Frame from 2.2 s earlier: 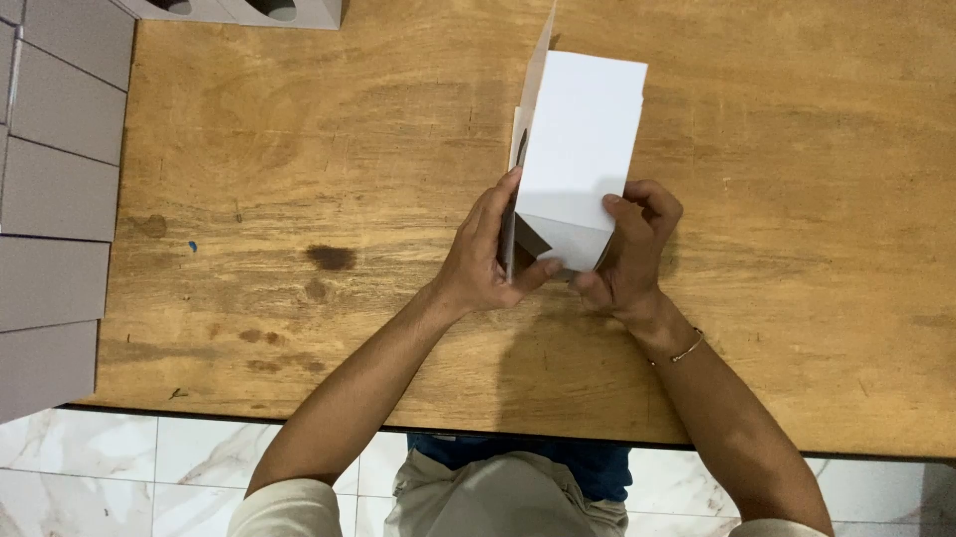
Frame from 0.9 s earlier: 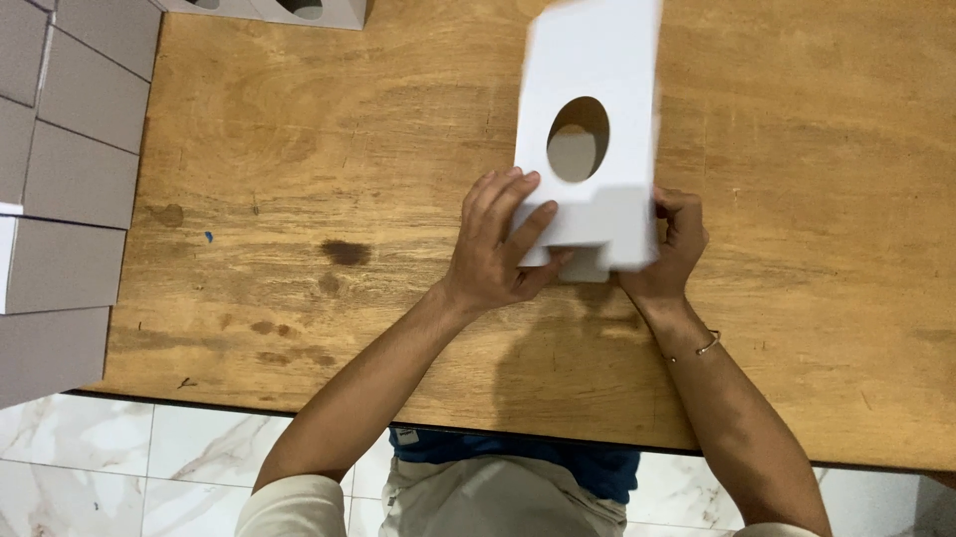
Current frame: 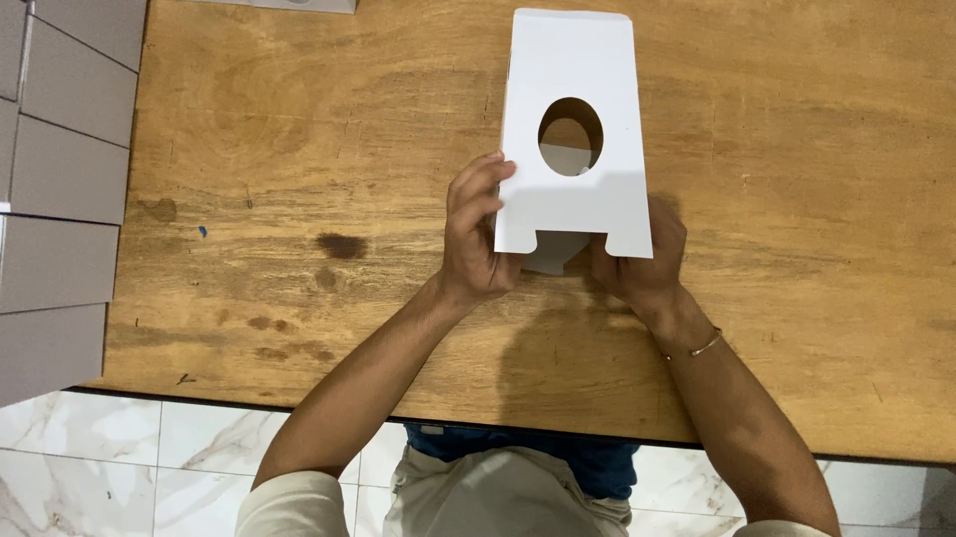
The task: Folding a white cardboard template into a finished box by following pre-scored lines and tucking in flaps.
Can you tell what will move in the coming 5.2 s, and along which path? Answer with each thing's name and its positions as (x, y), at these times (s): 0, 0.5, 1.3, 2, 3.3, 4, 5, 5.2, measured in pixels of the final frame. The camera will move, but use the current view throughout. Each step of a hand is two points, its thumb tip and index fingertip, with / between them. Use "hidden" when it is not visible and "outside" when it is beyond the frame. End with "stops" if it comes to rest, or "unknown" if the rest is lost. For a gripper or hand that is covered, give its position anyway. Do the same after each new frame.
white cardboard box template: (572, 146) (584, 146) (590, 145) (598, 140) (593, 122) (637, 141) stops
left hand: (524, 235)/(504, 203) (552, 238)/(535, 231) (559, 240)/(544, 201) (559, 227)/(541, 240) (539, 213)/(533, 242) (551, 231)/(539, 258) (550, 230)/(533, 260) (544, 227)/(528, 256)
right hand: (611, 215)/(613, 226) (613, 218)/(618, 220) (618, 221)/(616, 233) (614, 210)/(621, 224) (601, 219)/(595, 210) (581, 242)/(572, 227) (569, 234)/(560, 224) (574, 235)/(562, 224)

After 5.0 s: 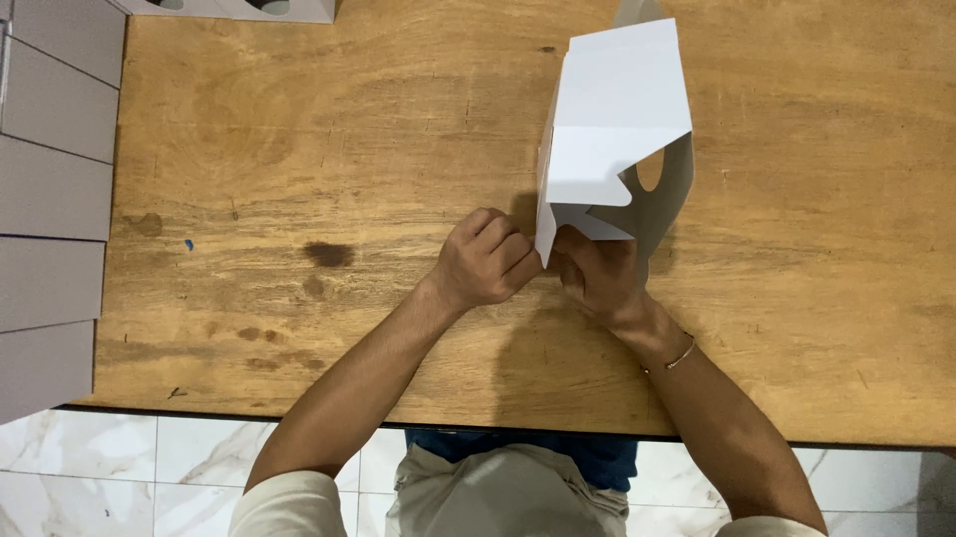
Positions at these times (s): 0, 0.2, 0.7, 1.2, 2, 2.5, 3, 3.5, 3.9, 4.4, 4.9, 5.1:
white cardboard box template: (615, 142) (613, 140) (600, 141) (620, 139) (621, 143) (635, 146) (618, 143) (622, 147) (622, 144) (601, 138) (548, 134) (544, 133)
left hand: (534, 231)/(519, 261) (528, 228)/(514, 257) (538, 234)/(520, 257) (532, 237)/(522, 260) (527, 231)/(516, 256) (529, 231)/(522, 256) (525, 224)/(518, 248) (524, 228)/(516, 256) (517, 227)/(513, 261) (516, 228)/(511, 261) (524, 219)/(529, 239) (523, 216)/(530, 235)
right hand: (552, 235)/(543, 225) (557, 235)/(545, 225) (563, 237)/(555, 233) (559, 233)/(559, 246) (579, 222)/(571, 246) (592, 222)/(578, 250) (577, 225)/(568, 235) (586, 229)/(567, 232) (583, 223)/(572, 226) (599, 230)/(599, 229) (607, 210)/(602, 229) (604, 210)/(607, 235)

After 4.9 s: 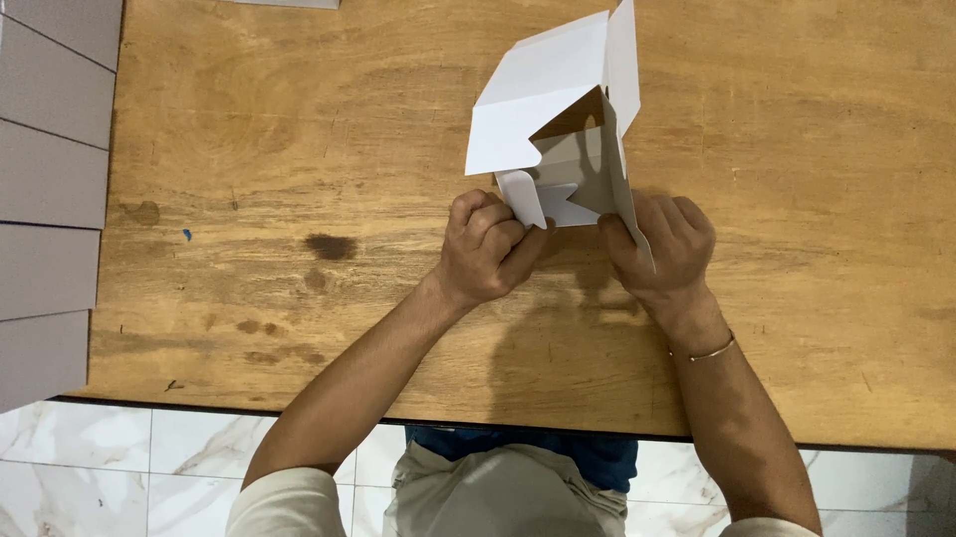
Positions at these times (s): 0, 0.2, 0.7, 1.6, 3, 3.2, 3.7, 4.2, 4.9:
left hand: (532, 215)/(536, 236) (531, 212)/(537, 232) (550, 207)/(552, 226) (548, 216)/(558, 231) (540, 205)/(544, 229) stops
right hand: (617, 207)/(611, 227) (614, 207)/(615, 233) (594, 220)/(589, 232) (584, 227)/(576, 232) (595, 217)/(585, 215) (599, 216)/(587, 222) (591, 214)/(587, 220) (590, 223)/(582, 232) (584, 219)/(584, 231)

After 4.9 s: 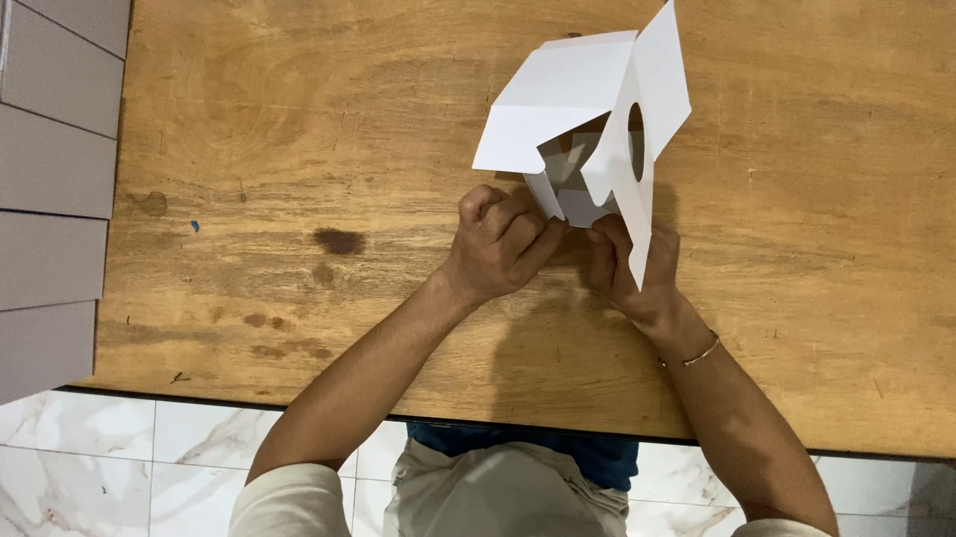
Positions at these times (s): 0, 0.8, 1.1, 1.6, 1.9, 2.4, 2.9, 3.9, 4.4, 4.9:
white cardboard box template: (580, 134) (588, 137) (585, 134) (580, 128) (578, 127) (574, 127) (601, 125) (606, 150) (588, 141) (599, 132)
left hand: (552, 211)/(555, 229) (559, 217)/(557, 234) (555, 214)/(555, 234) (547, 213)/(550, 231) (545, 215)/(551, 230) (539, 206)/(541, 229) (543, 206)/(538, 227) (573, 258)/(554, 244) (560, 257)/(518, 215) (532, 211)/(524, 203)
right hand: (596, 219)/(596, 231) (590, 214)/(583, 230) (603, 221)/(591, 232) (622, 217)/(610, 228) (620, 211)/(615, 225) (637, 202)/(628, 215) (635, 197)/(624, 205) (658, 195)/(663, 185) (663, 194)/(654, 186) (707, 264)/(718, 212)

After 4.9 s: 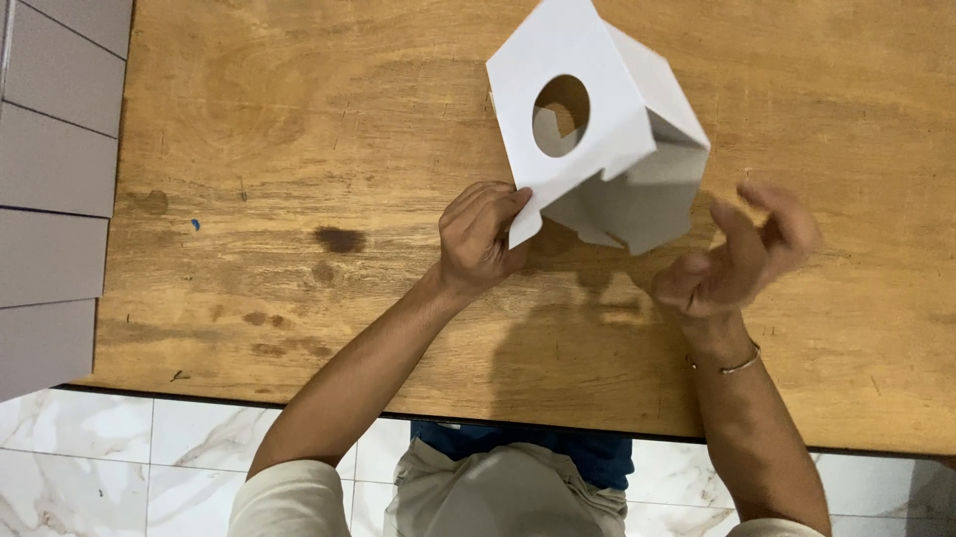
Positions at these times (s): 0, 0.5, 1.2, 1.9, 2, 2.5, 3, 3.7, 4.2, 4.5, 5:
white cardboard box template: (597, 131) (581, 102) (578, 94) (601, 103) (597, 104) (583, 113) (579, 109) (589, 123) (583, 117) (587, 122) (654, 95)
left hand: (531, 208)/(523, 202) (518, 194)/(509, 211) (529, 191)/(521, 203) (551, 212)/(535, 182) (560, 215)/(529, 158) (546, 208)/(526, 146) (535, 203)/(526, 145) (536, 212)/(546, 158) (529, 211)/(530, 155) (540, 221)/(531, 155) (559, 216)/(550, 188)
right hand: (704, 260)/(714, 210) (613, 231)/(599, 226) (640, 208)/(638, 167) (622, 196)/(635, 175) (612, 202)/(630, 184) (581, 220)/(594, 193) (553, 229)/(571, 202) (573, 204)/(574, 203) (586, 204)/(580, 208) (587, 211)/(578, 194) (625, 190)/(625, 179)

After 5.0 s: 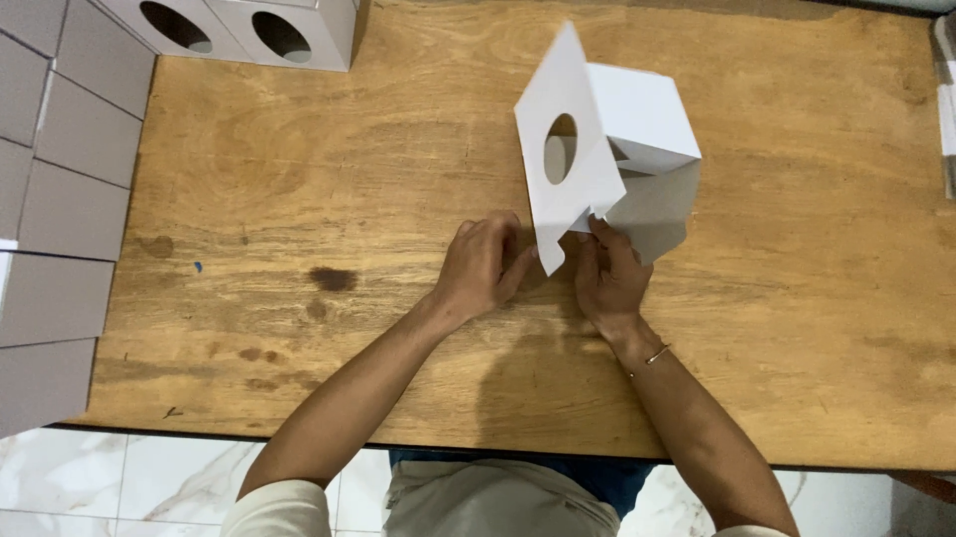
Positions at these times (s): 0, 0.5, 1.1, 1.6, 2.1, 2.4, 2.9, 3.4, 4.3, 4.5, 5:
white cardboard box template: (606, 152) (564, 166) (569, 165) (555, 172) (553, 172) (551, 172) (549, 175) (553, 175) (552, 172) (559, 173) (561, 170)
left hand: (531, 254)/(523, 230) (526, 250)/(535, 232) (518, 247)/(530, 238) (523, 247)/(532, 244) (524, 247)/(540, 238) (521, 248)/(539, 243) (523, 250)/(535, 244) (522, 254)/(520, 258) (512, 246)/(530, 240) stops
right hand: (587, 231)/(586, 222) (556, 247)/(552, 239) (556, 250)/(559, 256) (560, 244)/(556, 250) (557, 249)/(553, 252) (555, 252)/(548, 249) (556, 253)/(549, 247) (555, 246)/(549, 245) (562, 249)/(547, 239) (551, 255)/(538, 243) (547, 250)/(536, 237)

